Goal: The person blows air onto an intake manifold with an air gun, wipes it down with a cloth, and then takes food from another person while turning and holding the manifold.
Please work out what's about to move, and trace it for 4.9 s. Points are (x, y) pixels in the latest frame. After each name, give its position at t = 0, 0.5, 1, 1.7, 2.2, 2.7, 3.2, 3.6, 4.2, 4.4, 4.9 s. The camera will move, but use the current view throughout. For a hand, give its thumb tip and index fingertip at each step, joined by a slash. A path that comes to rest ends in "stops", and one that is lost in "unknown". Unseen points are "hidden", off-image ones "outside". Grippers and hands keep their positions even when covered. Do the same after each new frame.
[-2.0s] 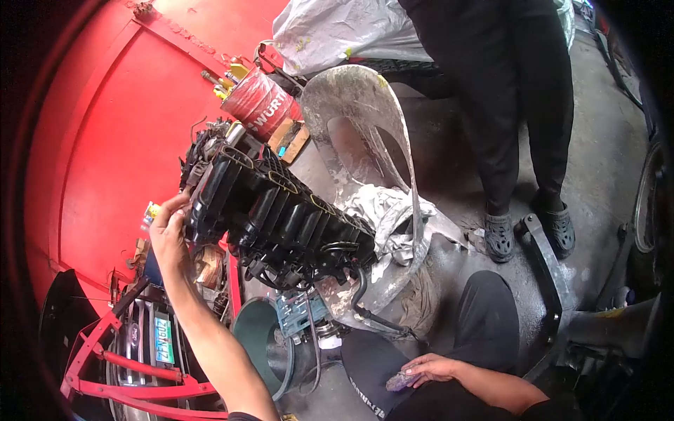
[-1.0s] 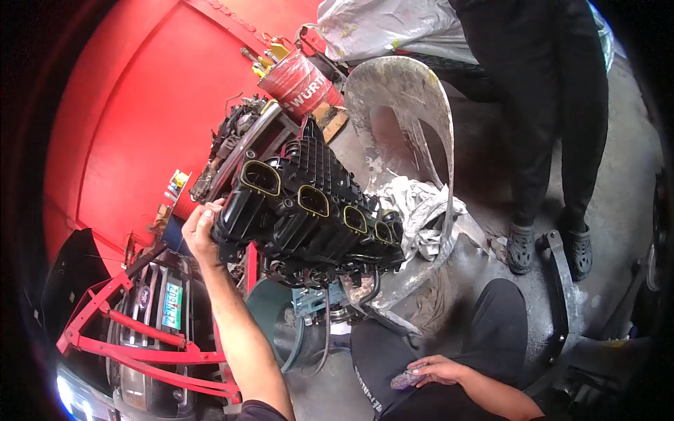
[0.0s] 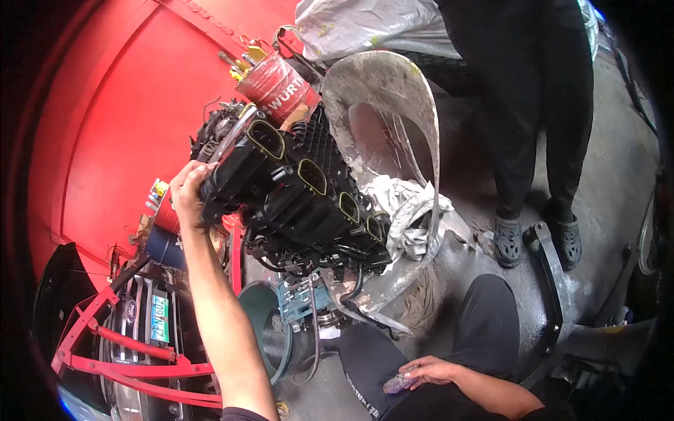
black intake manifold: (295, 200) (291, 206) (273, 219) (297, 195) (342, 184) (320, 185) (321, 184) (320, 180) (301, 177) (296, 180) (303, 189)
left hand: (198, 169)/(209, 173) (191, 199)/(203, 199) (193, 204)/(206, 206) (238, 118)/(246, 124) (301, 64)/(301, 79) (324, 53)/(321, 65) (322, 63)/(318, 68) (325, 61)/(319, 65) (327, 58)/(316, 72) (325, 59)/(316, 73) (324, 64)/(316, 74)
right hand: (406, 375)/(399, 373) (405, 376)/(399, 375) (408, 374)/(401, 373) (407, 372)/(399, 371) (407, 371)/(399, 372) (414, 368)/(406, 369) (420, 354)/(421, 354) (412, 359)/(410, 359) (407, 369)/(399, 367) (411, 365)/(400, 363) (402, 365)/(394, 365)

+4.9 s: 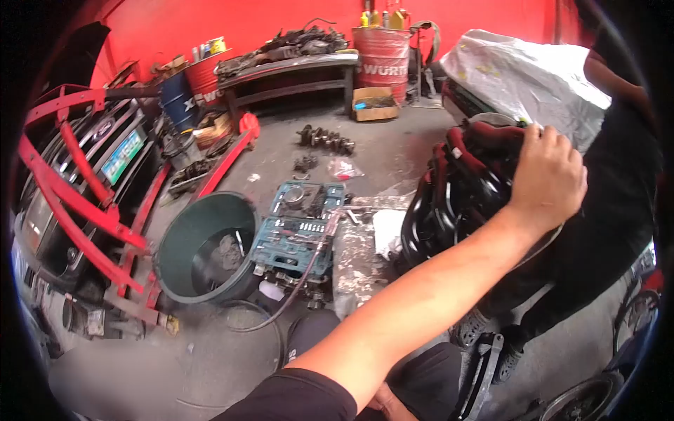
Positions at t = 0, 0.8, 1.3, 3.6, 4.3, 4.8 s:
black intake manifold: (469, 195) (496, 192) (516, 220) (470, 181) (529, 226) (529, 223)
left hand: (583, 171)/(570, 163) (584, 172)/(572, 163) (584, 169)/(559, 152) (578, 156)/(560, 146) (577, 156)/(570, 149) (580, 161)/(566, 151)

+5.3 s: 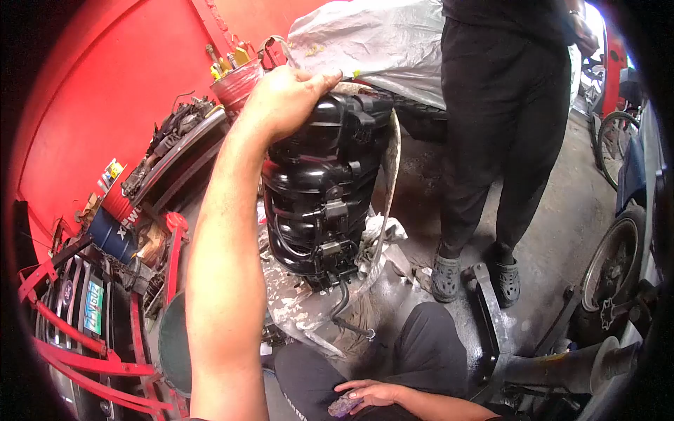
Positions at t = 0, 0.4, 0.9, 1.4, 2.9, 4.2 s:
black intake manifold: (321, 184) (318, 186) (314, 192) (315, 188) (309, 186) (281, 183)
piece of purple cake: (343, 405) (354, 355) (386, 411) (376, 400) hidden hidden
left hand: (335, 75)/(315, 95) (335, 75)/(319, 88) (333, 76)/(315, 91) (331, 75)/(313, 86) (323, 88)/(311, 93) (266, 87)/(268, 95)
right hand: (351, 395)/(335, 391) (377, 353)/(353, 332) outside/(356, 338) outside/(340, 321) (351, 390)/(338, 388) (348, 392)/(337, 388)

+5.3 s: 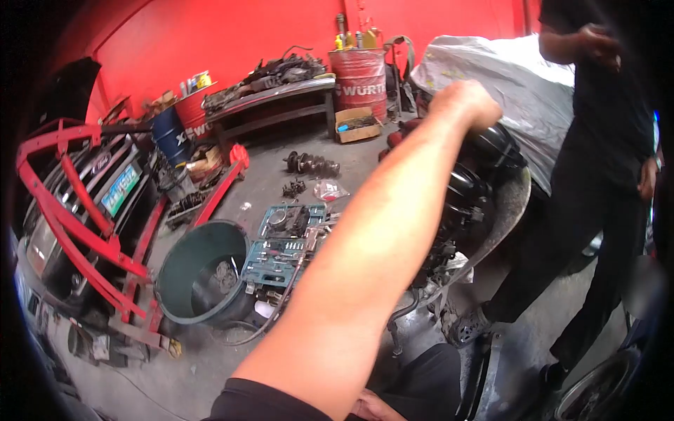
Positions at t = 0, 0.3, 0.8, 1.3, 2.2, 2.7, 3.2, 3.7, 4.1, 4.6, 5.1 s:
black intake manifold: (448, 200) (418, 186) (420, 185) (449, 200) (445, 202) (443, 200) (446, 202) (443, 202) (445, 202) (402, 190) (394, 141)
piece of purple cake: hidden hidden hidden hidden (337, 398) (337, 400) (336, 400) (337, 401) (335, 402) (325, 400) (301, 392)
left hand: (485, 111)/(475, 105) (488, 113)/(478, 107) (490, 113)/(482, 110) (490, 113)/(477, 107) (498, 103)/(487, 103) (489, 101)/(483, 100) (488, 100)/(481, 101) (486, 103)/(484, 103) (477, 107)/(471, 101) (469, 102)/(465, 110) (471, 99)/(463, 103)
right hand: (351, 392)/(338, 385) (355, 390)/(344, 382) (352, 390)/(340, 380) (353, 390)/(339, 383) (351, 391)/(337, 383) (350, 393)/(337, 384) (350, 394)/(337, 384) (350, 395)/(337, 385) (348, 396)/(335, 386) (364, 385)/(349, 383) (316, 364)/(291, 369)

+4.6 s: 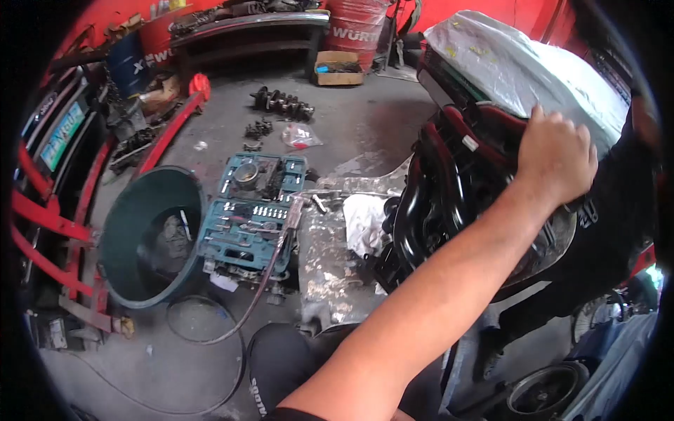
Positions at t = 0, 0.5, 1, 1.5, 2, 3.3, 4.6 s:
black intake manifold: (463, 195) (492, 140) (517, 120) (502, 80) (507, 127) (523, 116) (517, 150)
left hand: (589, 148)/(574, 147) (593, 147)/(582, 143) (589, 152)/(577, 141) (575, 125)/(513, 66) (534, 146)/(486, 133) (553, 195)/(543, 158) (488, 99)/(491, 101)
right hand: (364, 394)/(340, 386) outside unknown

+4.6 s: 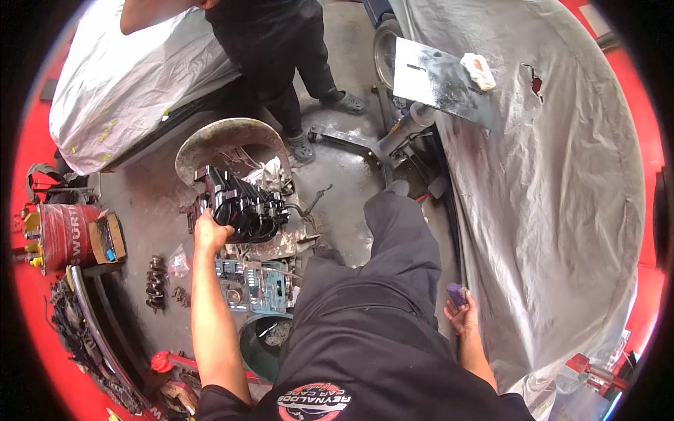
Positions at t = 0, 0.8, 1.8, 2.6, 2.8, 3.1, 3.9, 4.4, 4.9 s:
black intake manifold: (240, 207) (241, 215) (244, 240) (257, 249) (256, 245) (250, 239) (249, 244) (254, 240) (256, 230)
piece of purple cake: (456, 295) (452, 286) (464, 283) (460, 257) (462, 258) (464, 257) (459, 277) (466, 271) (431, 228)
left hand: (231, 231)/(214, 210) (240, 218)/(212, 210) (299, 244)/(269, 241) (301, 286)/(277, 277) (302, 283)/(278, 274) (293, 275)/(266, 266) (280, 288)/(253, 273) (267, 243)/(237, 233) (246, 223)/(224, 218)
right hand: (469, 292)/(460, 290) (464, 282)/(455, 282) (477, 277)/(468, 279) (472, 251)/(463, 254) (474, 251)/(465, 254) (477, 250)/(469, 253) (472, 272)/(463, 274) (478, 266)/(469, 268) (459, 227)/(424, 214)

